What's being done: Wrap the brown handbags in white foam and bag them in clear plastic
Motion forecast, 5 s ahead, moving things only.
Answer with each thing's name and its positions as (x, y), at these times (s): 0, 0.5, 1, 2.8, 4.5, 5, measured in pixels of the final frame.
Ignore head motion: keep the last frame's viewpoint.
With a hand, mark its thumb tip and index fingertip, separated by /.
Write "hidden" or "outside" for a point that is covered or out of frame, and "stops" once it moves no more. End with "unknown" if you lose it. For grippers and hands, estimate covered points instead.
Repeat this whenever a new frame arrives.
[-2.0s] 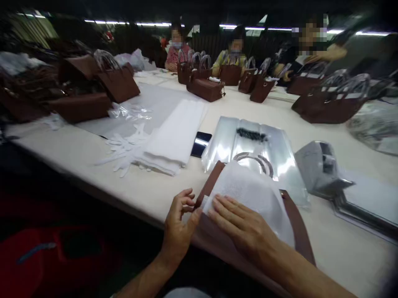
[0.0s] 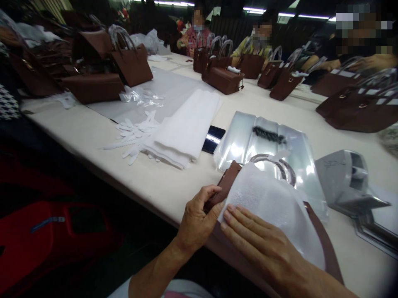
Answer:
piece of clear tape: hidden hidden hidden hidden (392, 216) (242, 229)
left hand: (222, 205)/(221, 190) (227, 216)/(241, 212) (229, 213)/(244, 211) (234, 223)/(246, 219) (232, 220)/(239, 221) (233, 231)/(233, 197)
right hand: (246, 249)/(224, 231) (293, 239)/(277, 223) outside/(305, 293) (299, 181)/(290, 168) outside (250, 231)/(237, 234)

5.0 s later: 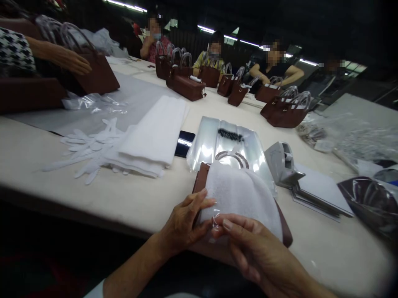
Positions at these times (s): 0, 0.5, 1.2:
piece of clear tape: (215, 220) (212, 228) hidden
left hand: (210, 225)/(205, 194) (206, 223)/(217, 213) (213, 236)/(219, 214)
right hand: (221, 219)/(212, 226) (217, 227)/(212, 232) (227, 274)/(221, 275)

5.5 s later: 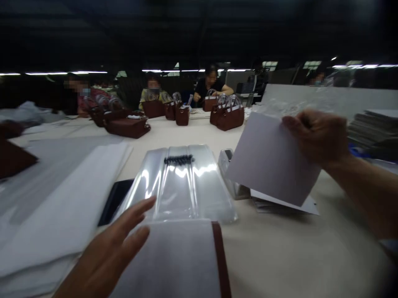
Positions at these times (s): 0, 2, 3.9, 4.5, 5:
brown handbag: (177, 265) (165, 274) hidden hidden (179, 265)
white foam sheet: (171, 261) hidden hidden hidden (196, 243)
white cardboard sheet: (277, 159) (170, 268) (182, 235) stops
white cardboard sheet: (286, 201) (271, 186) hidden hidden (182, 262)
left hand: (143, 221)/(155, 193) outside/(177, 252) unknown
right hand: (280, 124)/(288, 134) (289, 178)/(281, 175) unknown

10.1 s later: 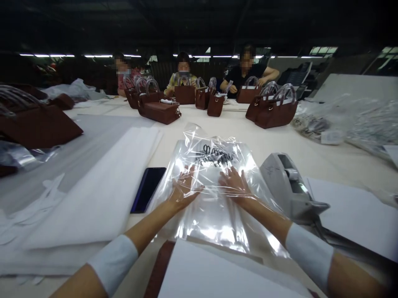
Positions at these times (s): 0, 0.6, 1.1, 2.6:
clear plastic bag: (213, 178) (215, 198) (219, 198) (199, 155)
left hand: (204, 186)/(195, 164) (191, 226)/(192, 188) (175, 203)/(187, 186) (160, 246)/(174, 209)
right hand: (218, 184)/(213, 174) (265, 259)/(251, 212) (269, 218)/(269, 213) (392, 291)/(349, 297)

